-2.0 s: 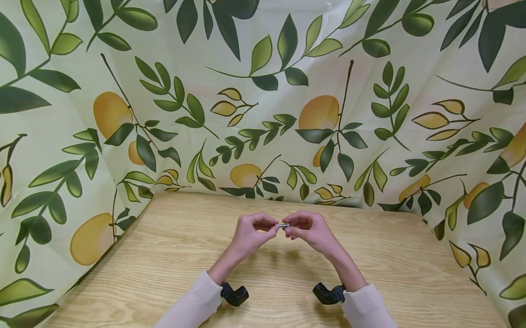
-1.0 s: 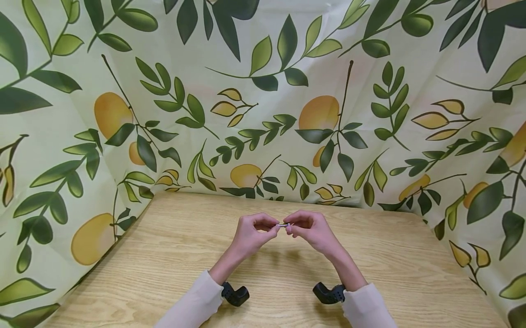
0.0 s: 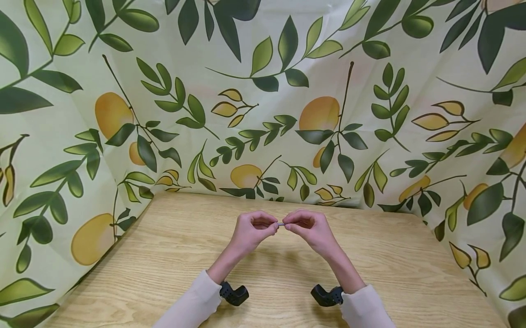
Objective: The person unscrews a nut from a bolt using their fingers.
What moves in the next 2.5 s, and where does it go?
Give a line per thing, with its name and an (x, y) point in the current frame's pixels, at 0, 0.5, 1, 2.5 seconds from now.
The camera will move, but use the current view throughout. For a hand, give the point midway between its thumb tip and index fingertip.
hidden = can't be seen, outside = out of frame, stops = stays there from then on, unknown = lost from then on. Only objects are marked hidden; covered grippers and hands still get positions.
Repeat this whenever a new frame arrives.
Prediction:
small metal bolt: (280, 223) (282, 224) (282, 223) (256, 222)
left hand: (280, 226) (281, 227) (280, 226) (256, 224)

